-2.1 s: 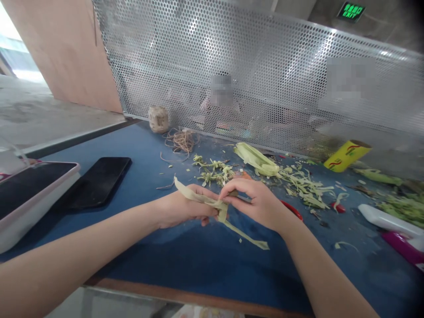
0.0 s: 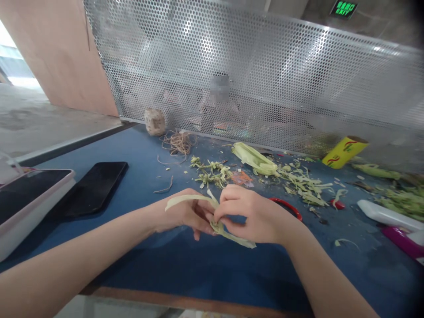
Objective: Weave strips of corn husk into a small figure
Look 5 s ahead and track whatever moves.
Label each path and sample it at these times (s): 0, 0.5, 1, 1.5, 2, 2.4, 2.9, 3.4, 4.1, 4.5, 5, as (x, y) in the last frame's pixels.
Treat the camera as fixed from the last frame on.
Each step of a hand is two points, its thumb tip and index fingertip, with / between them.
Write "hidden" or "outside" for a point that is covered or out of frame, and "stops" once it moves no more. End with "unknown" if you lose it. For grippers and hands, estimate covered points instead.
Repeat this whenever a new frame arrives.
knotted pale green corn husk strips: (216, 219) (213, 219) (214, 201) (211, 191) (215, 183) (230, 178) (229, 178) (224, 180) (218, 183) (215, 182) (211, 185)
left hand: (216, 235)/(225, 226) (218, 236)/(223, 230) (215, 211)/(221, 207) (217, 207)/(214, 191) (215, 196)/(205, 170) (217, 200)/(208, 175) (212, 203)/(216, 169) (192, 160)/(192, 166) (217, 192)/(216, 185) (220, 188)/(217, 193) (215, 181)/(218, 190)
right hand: (224, 219)/(215, 226) (218, 221)/(215, 227) (222, 217)/(210, 203) (207, 210)/(204, 189) (210, 197)/(210, 189) (224, 182)/(231, 175) (225, 181)/(228, 176) (221, 188)/(223, 181) (220, 179)/(214, 176) (220, 181)/(218, 176) (230, 171)/(227, 170)

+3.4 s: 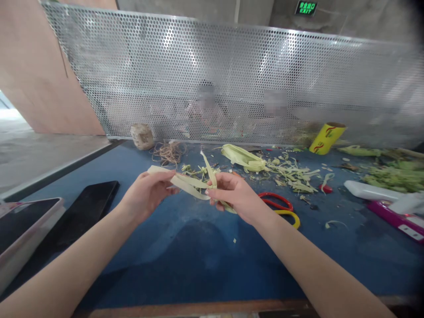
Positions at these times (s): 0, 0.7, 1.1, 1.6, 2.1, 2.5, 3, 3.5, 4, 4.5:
knotted pale green corn husk strips: (209, 185) (206, 189) (202, 188) (199, 192) (196, 192) (197, 194) (199, 195) (204, 193) (205, 187) (210, 181)
left hand: (177, 171)/(177, 177) (206, 197)/(205, 191) (207, 194)/(206, 199) (201, 187)/(206, 195) (201, 192)/(196, 193) (202, 201)/(202, 182) (204, 200)/(199, 184) (200, 193)/(192, 202) (196, 184)/(188, 195) (206, 200)/(206, 199)
right hand: (206, 194)/(209, 187) (207, 185)/(201, 182) (207, 187)/(205, 182) (215, 176)/(213, 175) (210, 202)/(217, 206) (206, 204)/(204, 191) (200, 205)/(199, 187) (204, 198)/(201, 192) (206, 189)/(208, 191) (209, 187)/(214, 181)

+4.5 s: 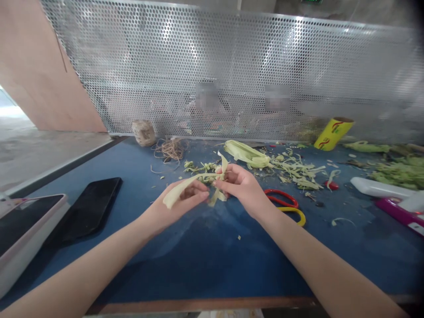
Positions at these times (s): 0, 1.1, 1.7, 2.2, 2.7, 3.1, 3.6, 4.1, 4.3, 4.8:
knotted pale green corn husk strips: (213, 178) (214, 179) (209, 186) (208, 193) (208, 189) (208, 187) (211, 191) (209, 186) stops
left hand: (210, 196)/(209, 196) (202, 183)/(205, 185) (203, 191)/(211, 175) (206, 197)/(205, 200) (204, 194)/(202, 198) (206, 197)/(199, 183) (204, 197)/(203, 200) (196, 180)/(205, 201) (209, 187)/(209, 187) (211, 193)/(209, 190)
right hand: (213, 184)/(218, 177) (220, 172)/(211, 171) (214, 182)/(210, 181) (212, 184)/(204, 186) (216, 176)/(215, 180) (206, 194)/(208, 182) (205, 198)/(215, 189) (216, 197)/(208, 189) (215, 195)/(209, 185) (209, 192)/(206, 184)

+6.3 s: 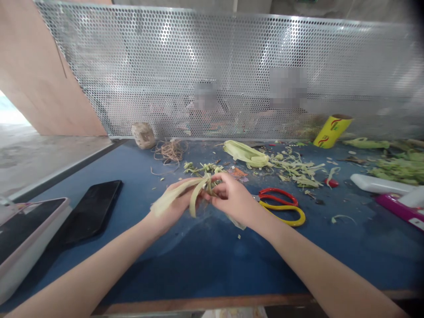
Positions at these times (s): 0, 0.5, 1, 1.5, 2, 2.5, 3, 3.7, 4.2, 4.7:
knotted pale green corn husk strips: (206, 180) (203, 190) (205, 189) (204, 188) (205, 189) (208, 183) (206, 188) (209, 183) (212, 178) (207, 185)
right hand: (208, 199)/(208, 185) (220, 190)/(213, 197) (212, 198)/(211, 204) (214, 196)/(216, 206) (219, 195)/(222, 205) (213, 188)/(210, 184) (207, 193)/(208, 196) (207, 191)/(211, 188) (216, 173)/(211, 180) (209, 186)/(205, 188)

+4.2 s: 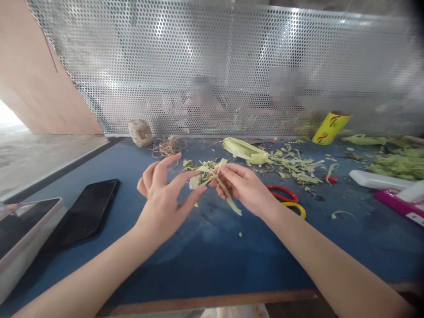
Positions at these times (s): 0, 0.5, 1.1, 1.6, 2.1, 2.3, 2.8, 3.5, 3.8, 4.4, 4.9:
knotted pale green corn husk strips: (213, 176) (207, 183) (210, 185) (205, 180) (204, 181) (204, 181) (203, 187) (203, 187) (204, 186) (212, 190) (210, 196)
left hand: (200, 189)/(199, 181) (211, 195)/(210, 193) (208, 191)/(210, 198) (205, 186)/(209, 190) (203, 182)/(206, 183) (200, 176)/(209, 185) (203, 179)/(201, 182) (203, 181)/(201, 186) (200, 180)/(201, 177) (207, 191)/(206, 200) (211, 209)/(211, 202)
right hand: (217, 170)/(211, 177) (210, 183)/(205, 185) (213, 177)/(210, 177) (210, 182)/(212, 172) (210, 190)/(209, 179) (205, 187)/(202, 179) (201, 194)/(200, 190) (203, 192)/(201, 196) (209, 182)/(210, 198) (216, 182)/(221, 195) (214, 188)/(210, 192)

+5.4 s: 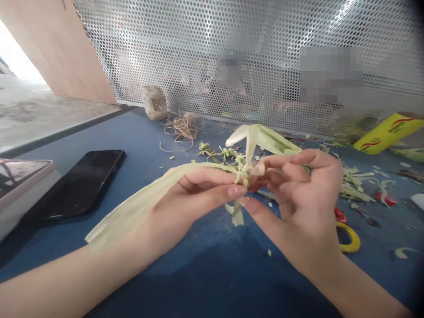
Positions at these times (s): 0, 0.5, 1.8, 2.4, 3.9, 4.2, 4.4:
knotted pale green corn husk strips: (242, 176) (241, 173) (243, 192) (249, 190) (284, 188) (261, 195) (256, 194)
left hand: (242, 189)/(244, 189) (234, 182)/(237, 185) (248, 206)/(252, 203) (245, 181)/(262, 194) (241, 190)/(239, 188) unknown
right hand: (244, 200)/(289, 170) (250, 194)/(247, 196) (260, 189)/(261, 208) (257, 193)/(266, 216) (287, 177)/(301, 196) (268, 191)/(288, 210) (264, 189)/(278, 209)

